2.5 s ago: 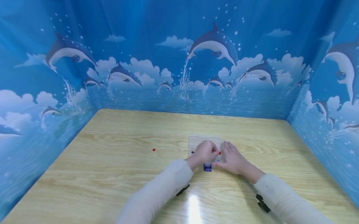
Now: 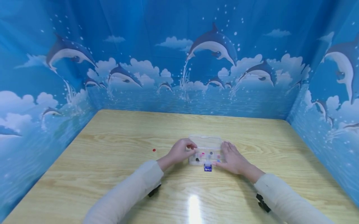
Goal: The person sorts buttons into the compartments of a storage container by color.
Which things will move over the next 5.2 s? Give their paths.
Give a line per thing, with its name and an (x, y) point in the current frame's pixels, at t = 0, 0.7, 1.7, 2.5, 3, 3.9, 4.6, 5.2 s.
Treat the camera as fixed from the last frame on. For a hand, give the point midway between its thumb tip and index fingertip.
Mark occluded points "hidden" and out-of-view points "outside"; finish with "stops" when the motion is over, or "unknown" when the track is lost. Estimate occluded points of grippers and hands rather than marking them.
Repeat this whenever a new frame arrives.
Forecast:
left hand: (196, 151) (188, 147) (177, 146) (165, 143) (159, 145) (155, 149) stops

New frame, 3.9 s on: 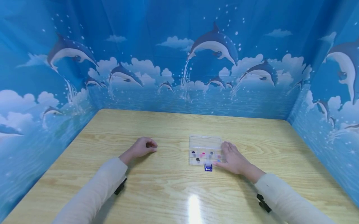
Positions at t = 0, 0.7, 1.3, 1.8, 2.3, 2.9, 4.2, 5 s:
small red button: hidden hidden hidden hidden (155, 151) (160, 149) (172, 147) (183, 147)
left hand: (156, 148) (155, 150) (153, 150) (152, 150) (154, 150) (159, 148) (171, 146) (182, 147)

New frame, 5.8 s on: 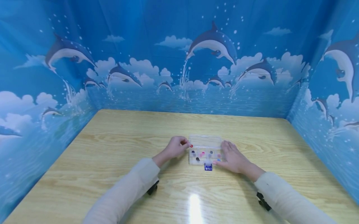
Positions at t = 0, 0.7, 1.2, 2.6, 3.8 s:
small red button: (191, 146) (200, 145) (209, 147) hidden (217, 152)
left hand: (190, 146) (198, 145) (208, 146) (218, 150) (187, 145)

